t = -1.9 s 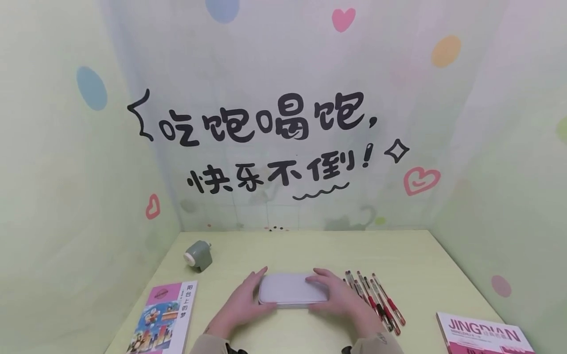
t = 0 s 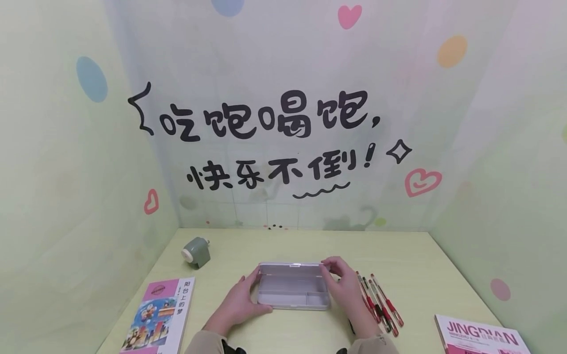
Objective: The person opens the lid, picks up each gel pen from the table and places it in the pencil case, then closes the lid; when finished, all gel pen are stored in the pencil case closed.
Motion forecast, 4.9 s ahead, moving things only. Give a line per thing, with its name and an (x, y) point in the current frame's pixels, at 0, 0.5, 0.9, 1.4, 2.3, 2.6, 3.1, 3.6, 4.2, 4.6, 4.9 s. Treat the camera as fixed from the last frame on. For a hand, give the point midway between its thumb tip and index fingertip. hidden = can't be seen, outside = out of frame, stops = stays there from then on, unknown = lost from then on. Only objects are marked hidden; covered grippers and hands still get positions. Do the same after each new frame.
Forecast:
red gel pen: (387, 300) (387, 300) (387, 300) (387, 300) (383, 294) (384, 294) (366, 279) (321, 278) (296, 287) (294, 290) (295, 292)
right hand: (322, 269) (320, 259) (318, 254) (337, 259) (396, 300) (394, 304) (375, 286) (329, 283) (303, 291) stops

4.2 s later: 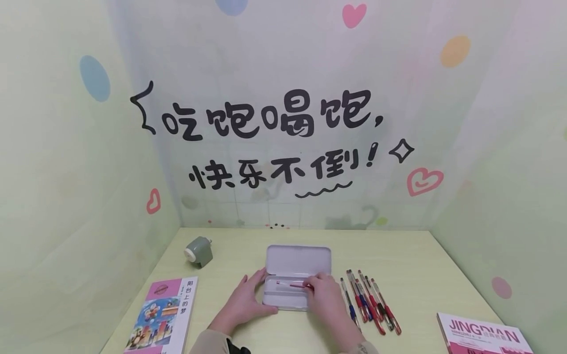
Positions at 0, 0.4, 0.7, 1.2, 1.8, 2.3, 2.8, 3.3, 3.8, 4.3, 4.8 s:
red gel pen: (386, 307) (386, 307) (386, 307) (386, 307) (385, 304) (383, 303) (384, 300) (374, 287) (339, 279) (309, 280) (295, 287)
right hand: (306, 290) (303, 292) (304, 293) (324, 283) (370, 287) (390, 303) (393, 311) (382, 294) (345, 284) (314, 286) (299, 290)

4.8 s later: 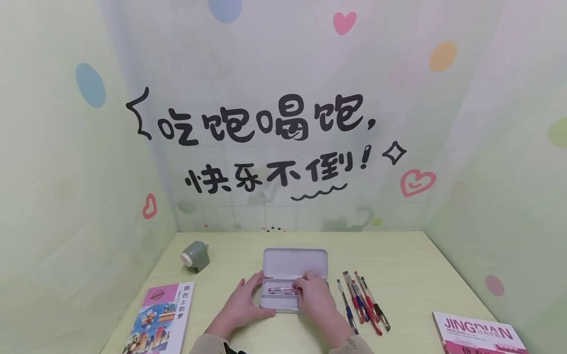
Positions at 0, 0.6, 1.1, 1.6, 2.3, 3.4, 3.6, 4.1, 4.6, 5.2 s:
black gel pen: (377, 304) (377, 304) (377, 304) (375, 302) (372, 299) (364, 286) (351, 280) (313, 280) (291, 285) (291, 287)
right hand: (296, 292) (295, 293) (310, 286) (349, 281) (378, 299) (372, 294) (358, 288) (320, 285) (299, 290) (294, 291)

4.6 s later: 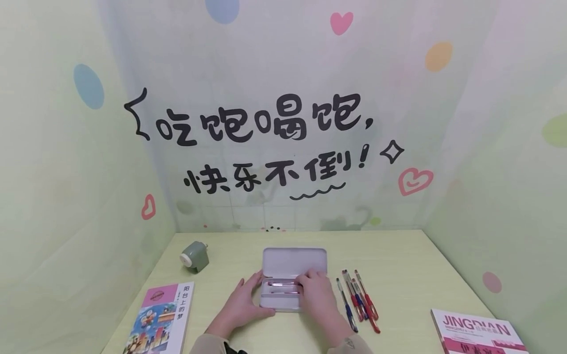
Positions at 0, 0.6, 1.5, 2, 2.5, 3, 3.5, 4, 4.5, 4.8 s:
red gel pen: (367, 295) (367, 295) (367, 295) (367, 295) (365, 291) (364, 287) (334, 278) (298, 281) (290, 285) (289, 286)
right hand: (298, 289) (293, 290) (330, 279) (363, 286) (372, 299) (373, 298) (342, 285) (309, 287) (298, 291) (297, 291)

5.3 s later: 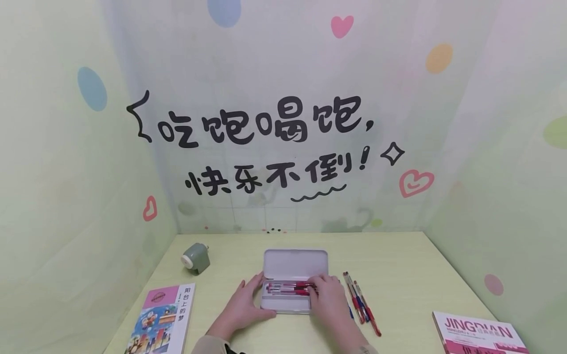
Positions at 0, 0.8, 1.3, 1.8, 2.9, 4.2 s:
red gel pen: (368, 309) (366, 306) (365, 304) (364, 303) (322, 282) (287, 288)
right hand: (309, 289) (358, 290) (374, 304) (371, 307) (330, 289) (288, 293)

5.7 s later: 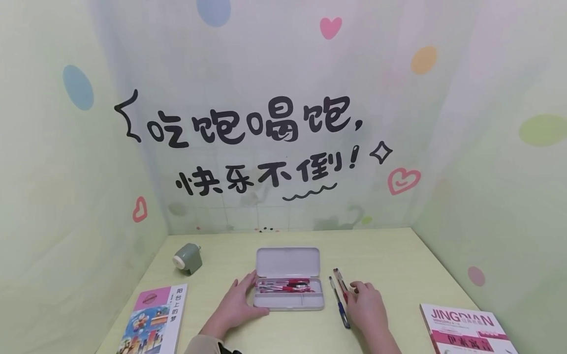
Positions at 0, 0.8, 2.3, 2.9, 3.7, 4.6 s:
blue gel pen: (347, 290) (349, 284) (280, 285) stops
right hand: (351, 291) (356, 293) (287, 287) (293, 287) (341, 284) (347, 299)

